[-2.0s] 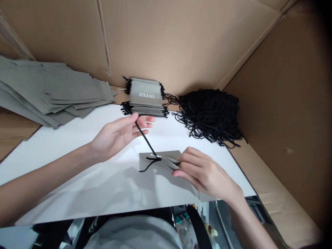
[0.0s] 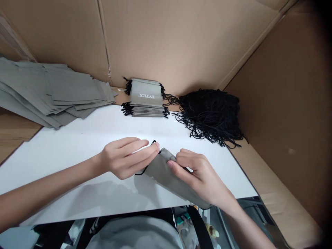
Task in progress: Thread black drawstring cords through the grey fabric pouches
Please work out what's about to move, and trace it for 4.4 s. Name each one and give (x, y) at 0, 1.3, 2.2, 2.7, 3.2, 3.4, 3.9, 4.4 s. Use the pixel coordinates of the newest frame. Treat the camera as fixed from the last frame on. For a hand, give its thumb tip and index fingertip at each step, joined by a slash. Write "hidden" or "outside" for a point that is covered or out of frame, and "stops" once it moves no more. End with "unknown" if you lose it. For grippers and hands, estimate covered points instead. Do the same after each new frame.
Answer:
grey INTEX fabric pouch: (169, 177) (161, 192) (163, 187) (174, 183) (167, 187) stops
black drawstring cord: (155, 144) (141, 172) (147, 160) (152, 153) (157, 146) (153, 149) (153, 154) (159, 149)
left hand: (151, 154)/(155, 155) (153, 146)/(153, 145) (153, 147)/(152, 147) unknown
right hand: (169, 161)/(189, 177) (162, 152)/(176, 163) (167, 152)/(179, 164) (177, 149)/(196, 160) (171, 154)/(186, 169) (173, 154)/(188, 169) (174, 155)/(194, 169) (176, 158)/(195, 175)

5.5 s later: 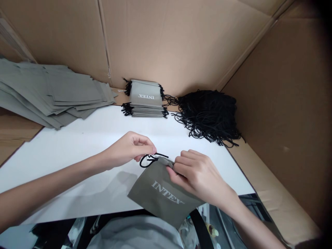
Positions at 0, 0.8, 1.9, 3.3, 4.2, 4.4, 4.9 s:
grey INTEX fabric pouch: (165, 192) (163, 189) (156, 150) (166, 169) (164, 169) (164, 170) (161, 173)
black drawstring cord: (148, 159) (147, 154) (130, 130) (147, 149) (157, 139) (154, 140) (150, 144)
left hand: (159, 150)/(155, 156) (150, 130)/(148, 132) (141, 121)/(139, 125) (150, 145)/(150, 151) (158, 144)/(154, 141) (158, 145)/(155, 140) (157, 148)/(156, 148)
right hand: (168, 166)/(180, 180) (167, 163)/(182, 176) (194, 147)/(193, 152) (202, 160)/(205, 172) (206, 169)/(210, 182) (206, 170)/(207, 181) (202, 169)/(210, 187)

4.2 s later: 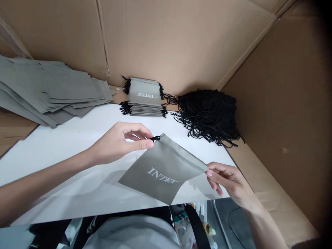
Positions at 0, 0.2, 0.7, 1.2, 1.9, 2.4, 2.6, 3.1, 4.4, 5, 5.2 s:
grey INTEX fabric pouch: (162, 170) (161, 171) (159, 174) (155, 173) (149, 178) (149, 183) (154, 179) (154, 168) (154, 176) (153, 177) (152, 187)
black drawstring cord: (155, 139) (152, 140) (147, 144) (130, 156) (129, 150) (130, 152) (130, 151) (130, 149) (136, 147) (133, 148) (136, 150)
left hand: (155, 145)/(152, 141) (155, 145)/(152, 140) (154, 148)/(154, 148) (146, 139)/(141, 148) (150, 142)/(145, 146) (148, 146)/(144, 150) (149, 145)/(145, 147) (149, 136)/(145, 140) (151, 139)/(147, 145) stops
right hand: (205, 170)/(209, 183) (205, 171)/(205, 182) (201, 171)/(209, 189) (196, 170)/(202, 187) (188, 174)/(190, 189) (188, 177)/(192, 193) (192, 179)/(198, 195) (189, 165)/(190, 176) (194, 172)/(197, 186) (193, 175)/(194, 177) (195, 180)/(201, 190)

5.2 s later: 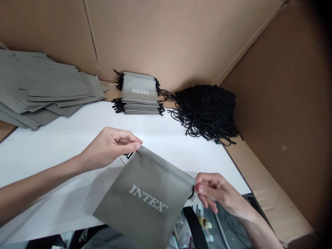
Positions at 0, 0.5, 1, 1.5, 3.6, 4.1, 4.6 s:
grey INTEX fabric pouch: (146, 197) (149, 190) (157, 176) (157, 161) (145, 143) (145, 144) (156, 136)
black drawstring cord: (129, 155) (136, 154) (135, 157) (141, 173) (171, 139) stops
left hand: (143, 145)/(139, 149) (150, 159)/(149, 154) (149, 164)/(150, 160) (144, 171)/(153, 180) (128, 176)/(151, 178) unknown
right hand: (193, 185)/(199, 196) (191, 181)/(196, 196) (197, 169)/(192, 165) (172, 164)/(157, 157) (156, 165)/(150, 171) (156, 167)/(150, 173) (168, 167)/(156, 171)

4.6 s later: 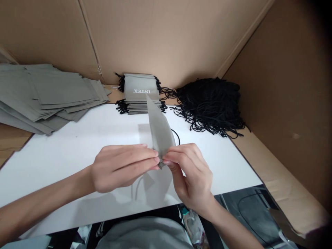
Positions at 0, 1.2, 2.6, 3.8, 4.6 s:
grey INTEX fabric pouch: (161, 131) (156, 135) (161, 143) (161, 144) (165, 144)
black drawstring cord: (176, 136) (143, 161) (146, 155) (159, 164) (150, 173)
right hand: (174, 160)/(163, 164) (174, 162)/(162, 164) (166, 159)/(163, 166) stops

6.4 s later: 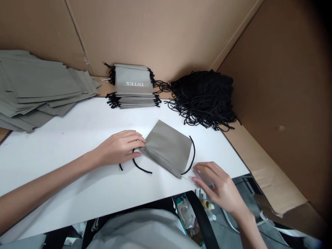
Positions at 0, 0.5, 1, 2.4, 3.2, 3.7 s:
grey INTEX fabric pouch: (167, 148) (169, 148) (165, 148) (173, 152) (137, 188) (132, 197)
black drawstring cord: (139, 167) (134, 170) (133, 168) (143, 159) (147, 191) (160, 169)
left hand: (140, 152)/(145, 148) (138, 150)/(145, 149) (137, 147)/(140, 149) (159, 160)/(159, 160) (154, 174)/(161, 172) (149, 151)/(150, 151)
right hand: (196, 177)/(194, 170) (185, 178)/(186, 183) (192, 174)/(190, 181) (213, 165)/(210, 159) (168, 170)/(156, 173) (172, 179)/(160, 183)

